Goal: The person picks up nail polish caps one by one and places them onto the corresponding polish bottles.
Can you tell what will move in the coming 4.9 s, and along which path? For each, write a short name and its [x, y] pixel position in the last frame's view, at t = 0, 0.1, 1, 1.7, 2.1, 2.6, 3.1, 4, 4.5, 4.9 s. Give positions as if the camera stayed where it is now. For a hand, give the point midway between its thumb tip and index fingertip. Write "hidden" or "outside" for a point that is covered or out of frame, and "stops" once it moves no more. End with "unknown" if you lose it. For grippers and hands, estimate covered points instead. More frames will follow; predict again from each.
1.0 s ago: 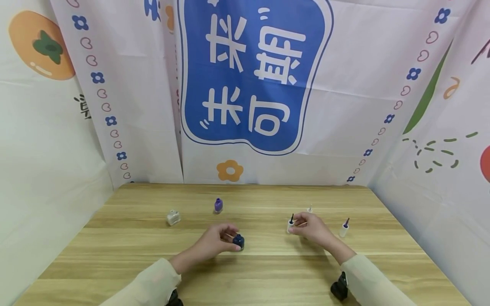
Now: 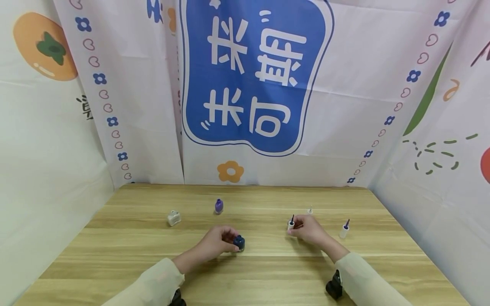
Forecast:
dark blue nail polish bottle: [239, 244] [239, 244] [238, 238] [238, 234] [240, 234] [241, 233] [243, 232] [245, 232] stops
white polish cap with dark blue brush: [291, 227] [291, 226] [294, 223] [295, 216] [293, 215] [284, 213] [275, 214] [272, 220] [271, 221] [269, 223]
left hand: [233, 243] [233, 243] [231, 237] [232, 233] [234, 233] [236, 232] [238, 230] [239, 230] [241, 233] [241, 234]
right hand: [282, 230] [283, 230] [285, 225] [284, 217] [283, 216] [274, 216] [266, 218] [261, 223] [260, 224] [258, 226]

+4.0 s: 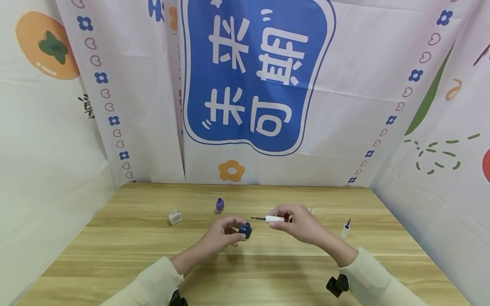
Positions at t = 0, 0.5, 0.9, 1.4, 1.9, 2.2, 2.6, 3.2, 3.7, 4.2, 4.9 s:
white polish cap with dark blue brush: [273, 219] [272, 221] [270, 222] [267, 222] [263, 221] [261, 222] [259, 223] [257, 223] stops
right hand: [262, 222] [260, 224] [259, 225] [257, 225] [253, 222] [252, 223] [249, 225] stops

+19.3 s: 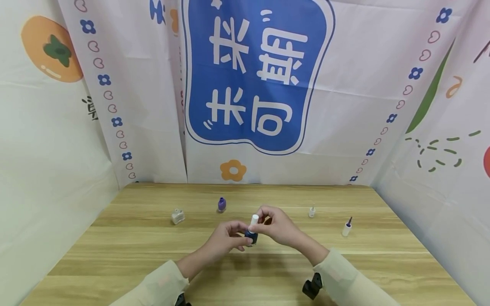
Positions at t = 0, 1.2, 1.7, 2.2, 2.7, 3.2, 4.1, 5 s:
dark blue nail polish bottle: [251, 238] [252, 239] [252, 239] [251, 239] [252, 239] [252, 236] [256, 223] [264, 212]
white polish cap with dark blue brush: [253, 222] [254, 225] [254, 223] [253, 223] [254, 223] [255, 220] [259, 210] [266, 200]
left hand: [246, 235] [247, 236] [247, 236] [246, 237] [247, 236] [248, 232] [251, 221] [258, 211]
right hand: [247, 226] [243, 225] [243, 225] [245, 227] [244, 226] [247, 223] [251, 213] [259, 201]

